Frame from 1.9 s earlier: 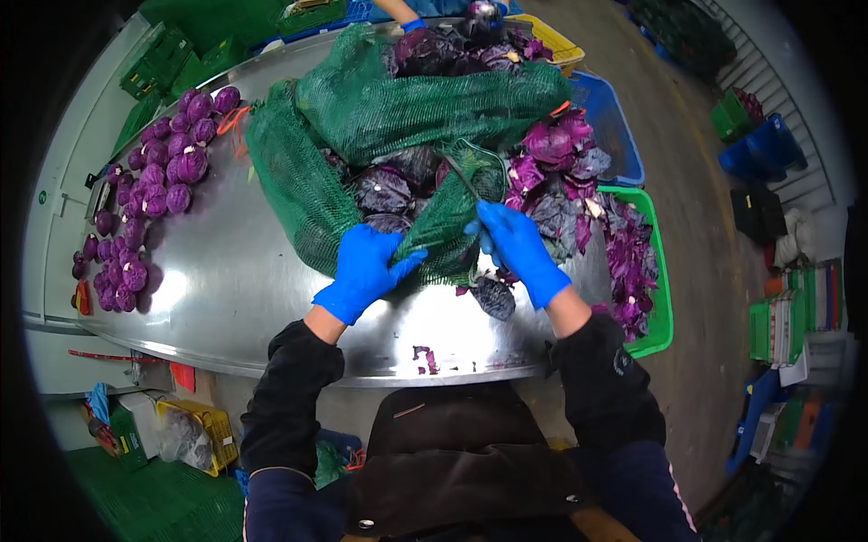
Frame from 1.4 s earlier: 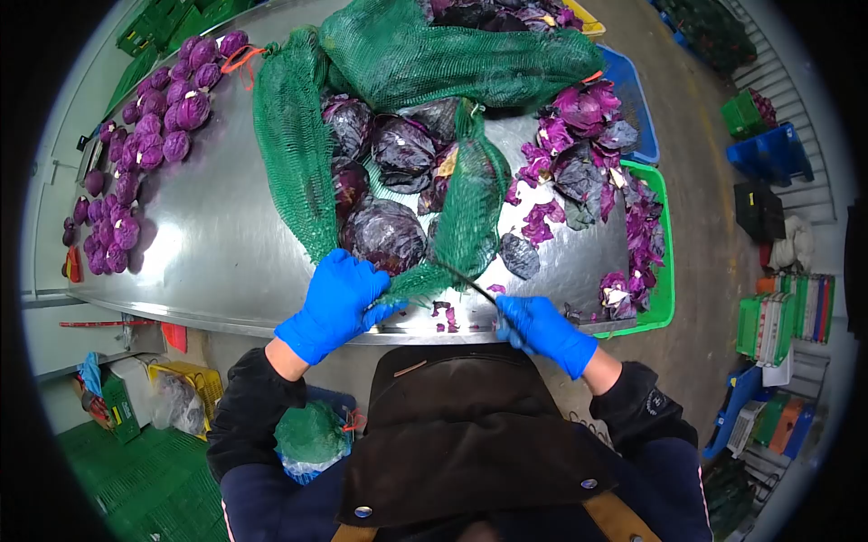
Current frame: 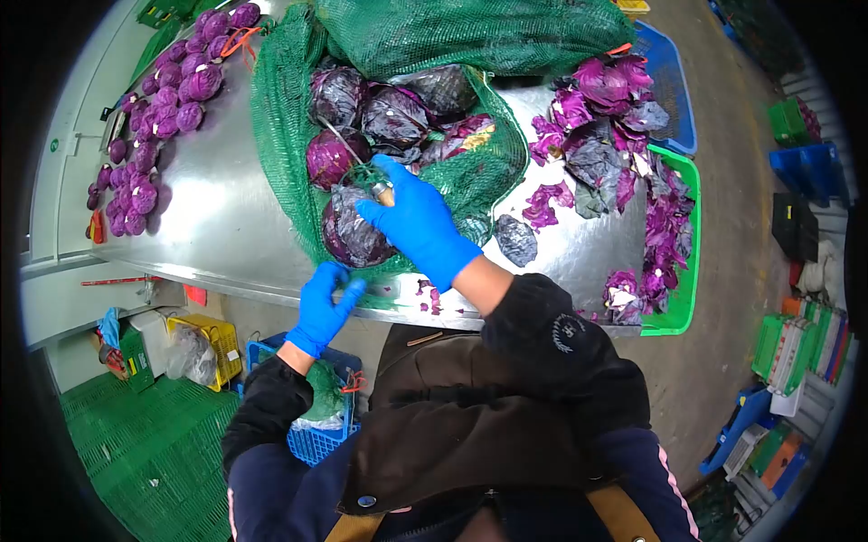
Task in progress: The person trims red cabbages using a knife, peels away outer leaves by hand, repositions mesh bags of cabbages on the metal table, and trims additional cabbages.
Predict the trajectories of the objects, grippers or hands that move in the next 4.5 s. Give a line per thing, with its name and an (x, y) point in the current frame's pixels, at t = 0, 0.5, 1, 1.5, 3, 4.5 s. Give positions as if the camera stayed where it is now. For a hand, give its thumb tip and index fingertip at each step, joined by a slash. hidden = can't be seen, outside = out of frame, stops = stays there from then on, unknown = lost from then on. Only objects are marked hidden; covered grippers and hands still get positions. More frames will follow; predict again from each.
knife with wooden handle: (358, 163) (427, 182) (596, 297) (741, 276) (616, 255) (627, 225)
red cabbage head: (357, 226) (367, 239) (580, 243) (601, 261) (578, 246) (587, 220)
left hand: (363, 288)/(347, 282) (309, 285)/(326, 245) (584, 296)/(546, 200) (584, 301)/(563, 225) (523, 252)/(512, 211) (587, 215)/(542, 175)
right hand: (358, 206)/(382, 167) (412, 256)/(414, 220) (610, 266)/(606, 251) (722, 275)/(726, 264) (597, 283)/(618, 265) (615, 262)/(634, 224)

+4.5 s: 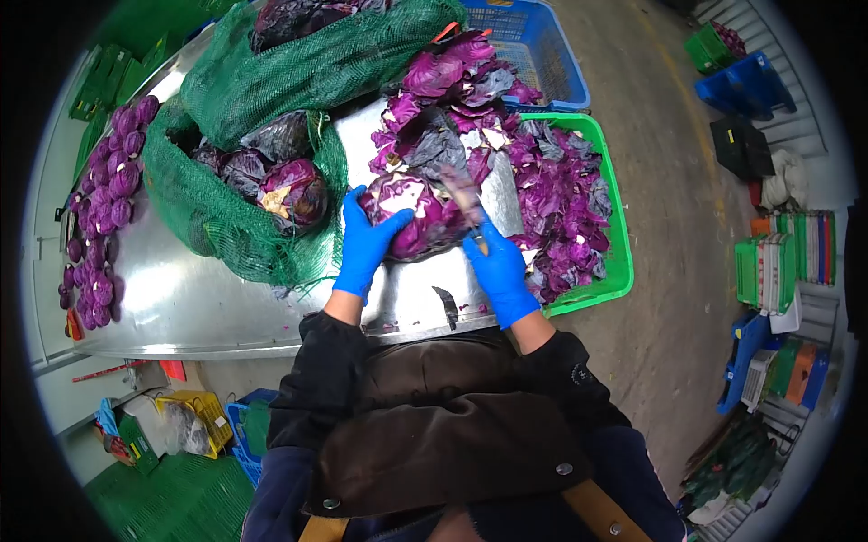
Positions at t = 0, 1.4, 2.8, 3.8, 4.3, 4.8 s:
knife with wooden handle: (465, 206) (461, 227) (458, 203) (489, 189) (479, 184) hidden
red cabbage head: (414, 217) (423, 249) (458, 225) (469, 223) (466, 225) (474, 215)
left hand: (409, 212)/(365, 188) (414, 273)/(383, 203) (476, 251)/(427, 182) (488, 247)/(440, 186) (470, 250)/(450, 168) (491, 239)/(450, 170)
right hand: (467, 248)/(471, 203) (440, 244)/(454, 206) (469, 224)/(488, 191) (486, 203)/(495, 196) (477, 212)/(485, 181) (489, 214)/(510, 184)

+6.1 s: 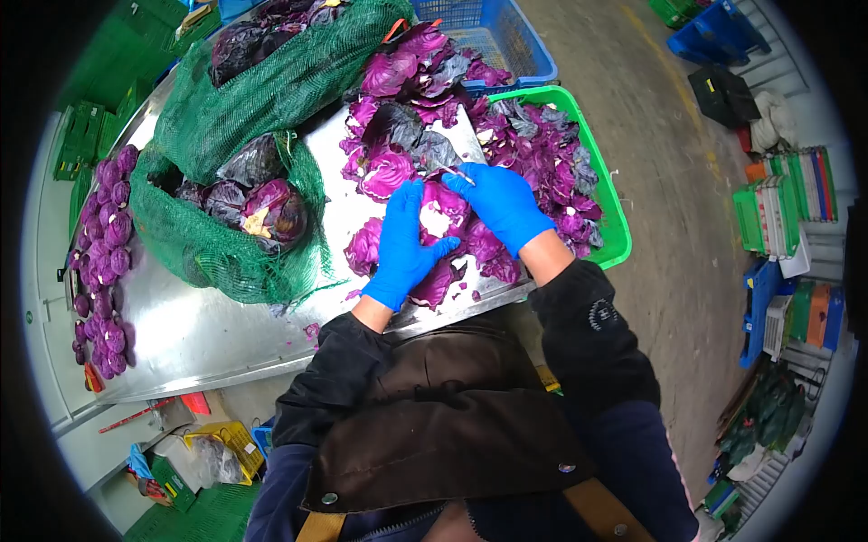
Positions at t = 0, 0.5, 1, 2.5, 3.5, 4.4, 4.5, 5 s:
knife with wooden handle: (452, 171) (409, 178) (441, 171) (459, 188) (409, 202) stops
red cabbage head: (437, 217) (417, 230) (422, 219) (368, 277) (398, 241) (412, 225) (409, 225) (416, 226)
bunch of loose cabbage leaves: (481, 244) (481, 244) (481, 244) (448, 213) (524, 174) hidden hidden hidden
left hand: (454, 240)/(418, 183) (436, 251)/(409, 216) (444, 246)/(398, 194) (358, 275)/(338, 245) (411, 269)/(357, 222) (434, 241)/(373, 189) (432, 237)/(370, 189) (438, 236)/(386, 188)
right hand: (445, 185)/(459, 173) (424, 199)/(437, 176) (435, 182)/(447, 170) (467, 201)/(468, 184) (401, 237)/(401, 195) (458, 189)/(465, 170) (459, 194)/(470, 177) (432, 226)/(441, 196)

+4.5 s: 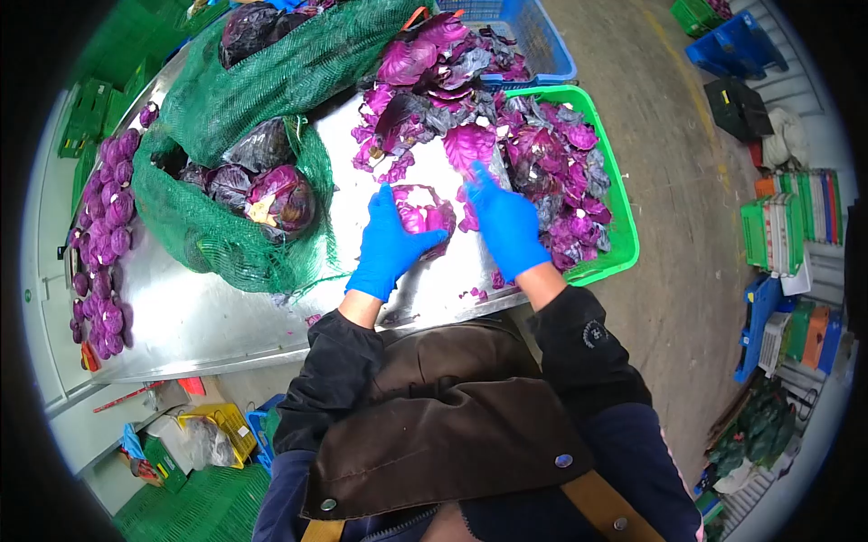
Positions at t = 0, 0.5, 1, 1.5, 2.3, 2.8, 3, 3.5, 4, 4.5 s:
knife with wooden handle: (425, 198) (427, 198) (451, 204) (476, 212) (414, 200) (439, 171) (459, 165) (401, 168) (344, 201) (346, 233)
red cabbage head: (420, 221) (428, 222) (430, 229) (414, 249) (415, 241) (380, 264) (358, 264) (360, 262) (369, 264) (363, 251)
purple cabbage leaf: hidden hidden hidden hidden hidden (431, 220) (469, 209) hidden hidden hidden
left hand: (443, 235)/(383, 182) (450, 234)/(399, 181) (452, 250)/(398, 196) (431, 287)/(378, 216) (443, 260)/(395, 205) (382, 271)/(354, 229) (347, 273)/(329, 233) (331, 269)/(334, 239) (375, 259)/(391, 233) (320, 235)/(360, 217)
right hand: (474, 192)/(486, 175) (445, 223)/(455, 193) (461, 182)/(470, 200) (454, 227)/(475, 178) (400, 222)/(416, 205) (437, 201)/(447, 201) (449, 194)/(466, 174) (423, 216)/(439, 217) (371, 242)/(360, 214) (381, 266)/(363, 209)

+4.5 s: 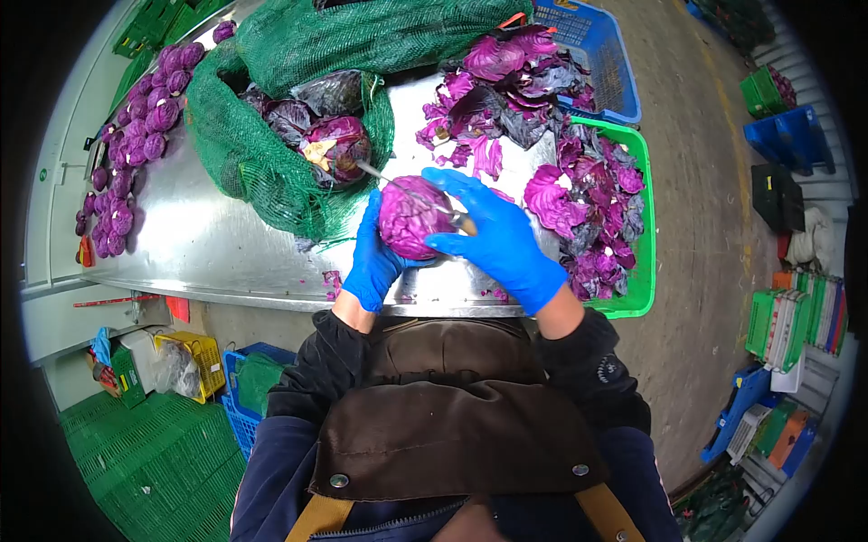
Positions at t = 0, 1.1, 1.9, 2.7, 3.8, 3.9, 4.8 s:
knife with wooden handle: (411, 194) (477, 182) (481, 190) (514, 216) (488, 222) (490, 227) (503, 227)
red cabbage head: (415, 218) (454, 227) (483, 221) (481, 224) (462, 243) (461, 244) (429, 245)
left hand: (374, 192)/(416, 187) (435, 248)/(427, 243) (502, 236)/(462, 169) (485, 260)/(458, 190) (475, 269)/(448, 203) (473, 271)/(449, 204) (438, 256)/(411, 208)
right hand: (435, 235)/(435, 176) (465, 233)/(478, 191) (496, 219)/(515, 192) (486, 225)/(521, 175) (473, 241)/(477, 217) (475, 243)/(479, 219) (480, 232)/(494, 216)

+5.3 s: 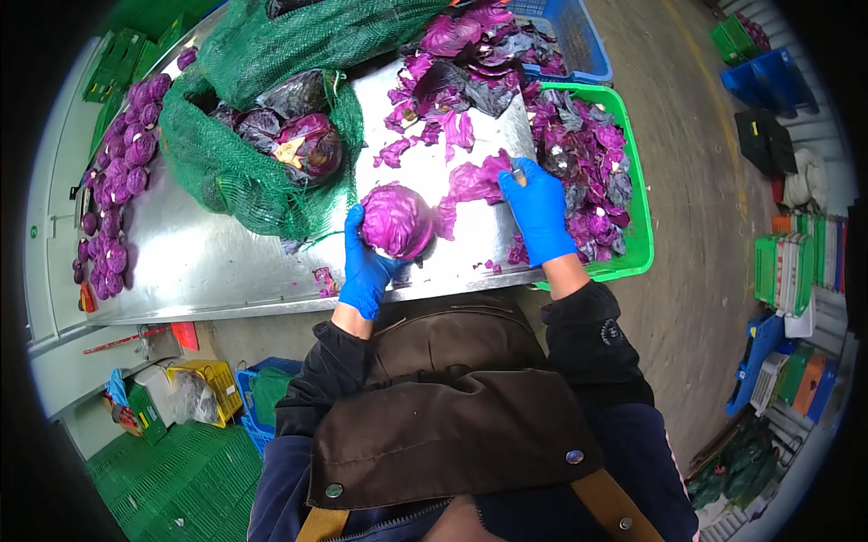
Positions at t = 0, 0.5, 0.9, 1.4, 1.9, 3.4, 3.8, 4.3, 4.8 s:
knife with wooden handle: (517, 173) (436, 157) (447, 177) (445, 151) (465, 144) (461, 200) (453, 203) (459, 184) (466, 184)
red cabbage head: (396, 221) (426, 203) (445, 181) (445, 177) (451, 173) (427, 238) (433, 248) (428, 249) (411, 236)
left hand: (356, 205)/(393, 193) (430, 241)/(401, 170) (464, 206)/(417, 148) (466, 196)/(419, 149) (470, 193)/(427, 145) (434, 261)/(413, 206) (439, 279)/(419, 208) (437, 280)/(407, 206) unknown
right hand: (497, 172)/(508, 157) (433, 199)/(439, 175) (465, 204)/(485, 164) (461, 173)/(470, 156) (470, 151)/(475, 161) (442, 213)/(444, 186) (442, 214)/(445, 199) (439, 208)/(442, 187) (440, 194)/(447, 191)

